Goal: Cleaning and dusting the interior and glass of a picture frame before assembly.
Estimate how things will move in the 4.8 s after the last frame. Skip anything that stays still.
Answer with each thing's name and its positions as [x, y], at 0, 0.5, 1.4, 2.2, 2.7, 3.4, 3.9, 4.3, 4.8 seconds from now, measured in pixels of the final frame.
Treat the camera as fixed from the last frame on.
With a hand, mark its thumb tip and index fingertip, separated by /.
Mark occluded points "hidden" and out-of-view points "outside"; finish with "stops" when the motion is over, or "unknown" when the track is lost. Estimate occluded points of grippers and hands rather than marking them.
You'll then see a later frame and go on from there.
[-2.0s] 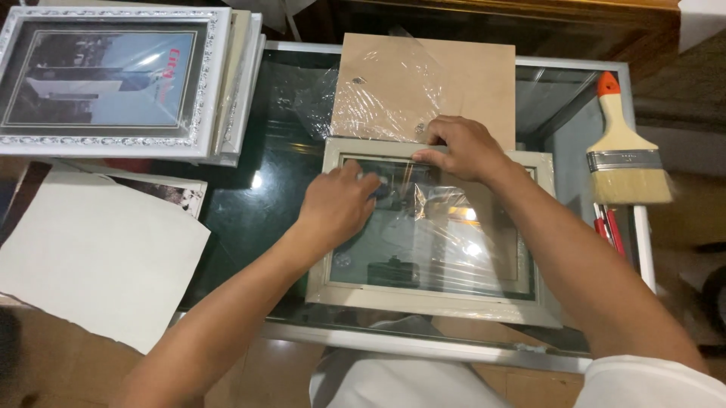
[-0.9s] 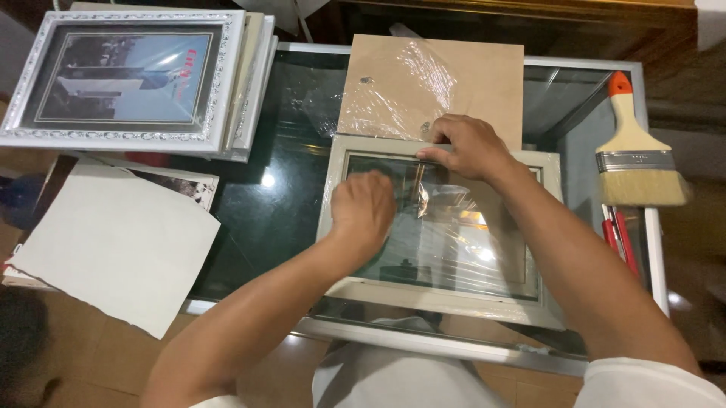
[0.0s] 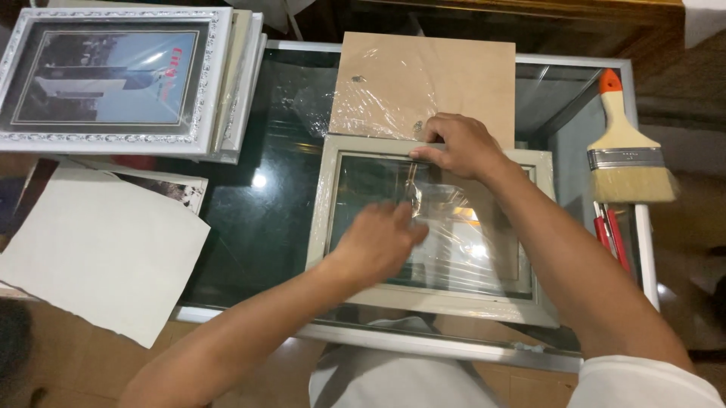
small blue and white cleaning cloth: [411, 223] [432, 174] [452, 191] hidden hidden [517, 203] [529, 277] [507, 187] [361, 162]
left hand: [406, 235]/[416, 233] [421, 179]/[424, 168] [435, 192]/[442, 184] [466, 210]/[474, 209] [483, 191]/[490, 183] [504, 204]/[508, 197] [516, 275]/[521, 271] [491, 196]/[495, 188] [356, 174]/[349, 161]
right hand: [414, 156]/[433, 146] [421, 155]/[435, 147] [424, 150]/[435, 141] [481, 159]/[492, 148] [483, 151]/[493, 152] [484, 155]/[490, 151] [487, 152]/[491, 148] [496, 136]/[502, 156] [486, 160]/[491, 150]

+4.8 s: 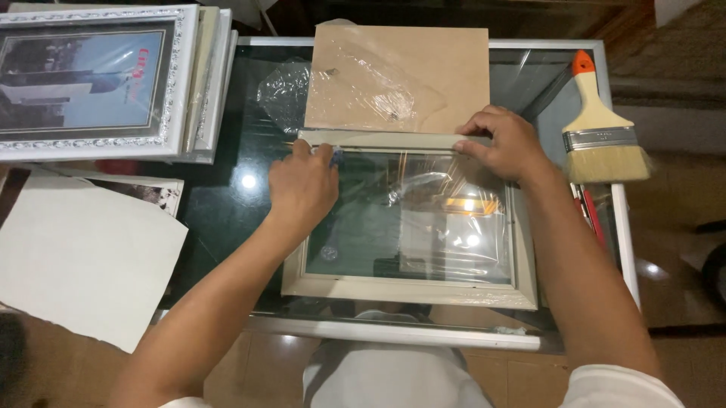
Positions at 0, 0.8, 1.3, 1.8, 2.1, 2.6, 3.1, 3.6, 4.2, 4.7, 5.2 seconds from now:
small blue and white cleaning cloth: [335, 159] [339, 230] [514, 226] [341, 246] [363, 243] [523, 236] [328, 235] [503, 227] [346, 226] [464, 221] [421, 214]
left hand: [330, 171]/[322, 158] [325, 238]/[334, 222] [499, 234]/[508, 236] [329, 251]/[342, 260] [355, 250]/[358, 256] [519, 256]/[513, 255] [318, 241]/[320, 249] [499, 235]/[493, 234] [341, 227]/[348, 233] [457, 227]/[461, 224] [414, 221]/[423, 220]

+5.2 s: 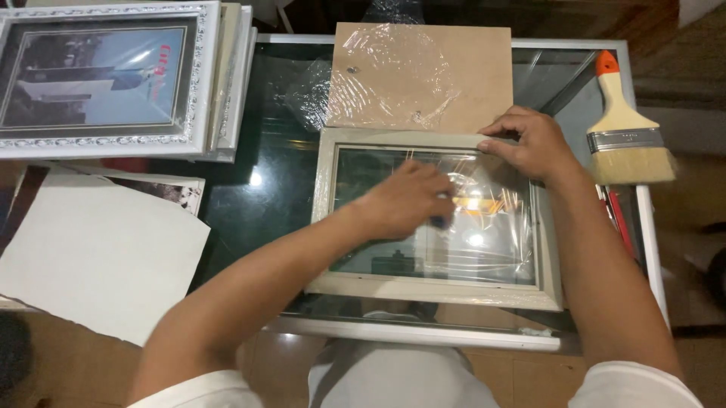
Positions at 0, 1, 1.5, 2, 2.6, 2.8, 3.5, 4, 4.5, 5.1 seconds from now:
small blue and white cleaning cloth: [440, 212] [484, 202] [421, 184] hidden hidden hidden hidden [467, 207] [449, 205] [418, 226]
left hand: [432, 219]/[442, 218] [469, 202]/[474, 208] [404, 184]/[424, 184] [464, 197]/[468, 188] [458, 184]/[449, 187] [522, 196]/[521, 191] [411, 175]/[405, 168] [461, 220]/[476, 215] [435, 211]/[455, 211] [407, 225]/[419, 232]

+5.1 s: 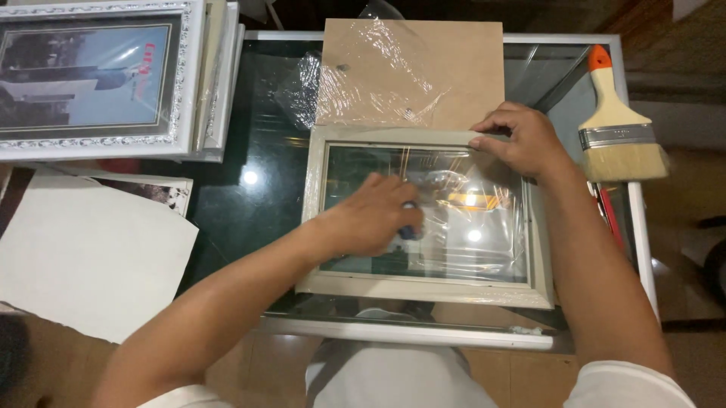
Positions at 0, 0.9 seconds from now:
small blue and white cleaning cloth: [407, 224] [483, 240]
left hand: [396, 224]/[409, 230] [474, 247]/[476, 252]

